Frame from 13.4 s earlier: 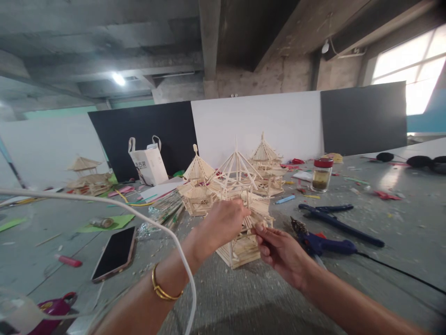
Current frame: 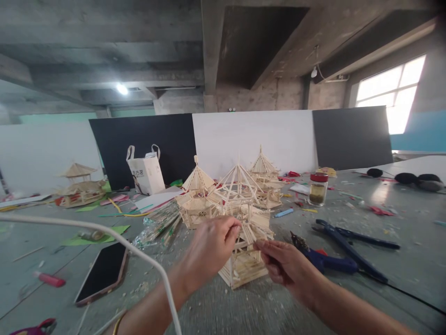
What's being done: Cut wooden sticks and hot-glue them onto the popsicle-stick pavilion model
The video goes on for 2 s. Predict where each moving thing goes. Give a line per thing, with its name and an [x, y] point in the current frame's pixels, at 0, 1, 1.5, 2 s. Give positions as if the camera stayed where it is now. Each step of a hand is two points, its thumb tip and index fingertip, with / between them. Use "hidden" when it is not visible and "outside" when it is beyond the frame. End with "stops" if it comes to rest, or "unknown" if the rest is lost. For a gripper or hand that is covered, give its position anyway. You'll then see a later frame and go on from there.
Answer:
left hand: [239, 227]/[243, 230] [245, 230]/[256, 232] [246, 234]/[252, 240] [255, 241]/[257, 251]
right hand: [258, 243]/[256, 252] [260, 240]/[259, 248] [259, 242]/[258, 250] [264, 255]/[270, 270]

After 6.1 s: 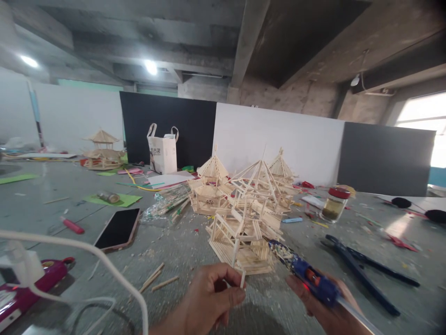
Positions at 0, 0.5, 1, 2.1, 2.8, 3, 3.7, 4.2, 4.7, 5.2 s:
short wooden stick: [242, 279] [244, 283] [244, 280] [270, 245] [264, 232] [262, 231] [263, 231] [266, 231] hidden hidden
blue hot glue gun: [310, 276] [309, 277] hidden [316, 255] stops
left hand: [249, 289]/[241, 293] [248, 294]/[242, 295] [252, 292]/[246, 294] [263, 252]/[260, 257] [245, 232]/[245, 232] [246, 234]/[246, 235] [252, 228]/[254, 228] [261, 245]/[272, 230] [257, 258]/[270, 232] [254, 254]/[266, 231]

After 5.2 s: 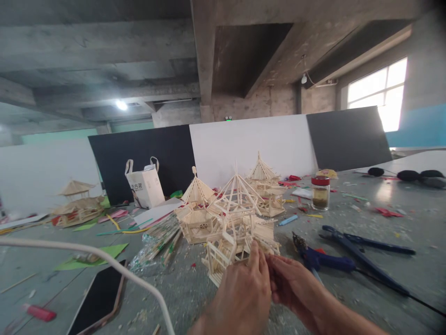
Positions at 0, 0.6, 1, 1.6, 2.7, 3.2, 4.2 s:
left hand: [255, 283]/[262, 249] [251, 284]/[262, 246] [246, 271]/[260, 245] [251, 275]/[263, 247] [248, 280]/[260, 248] [252, 281]/[260, 249] [161, 320]/[164, 327]

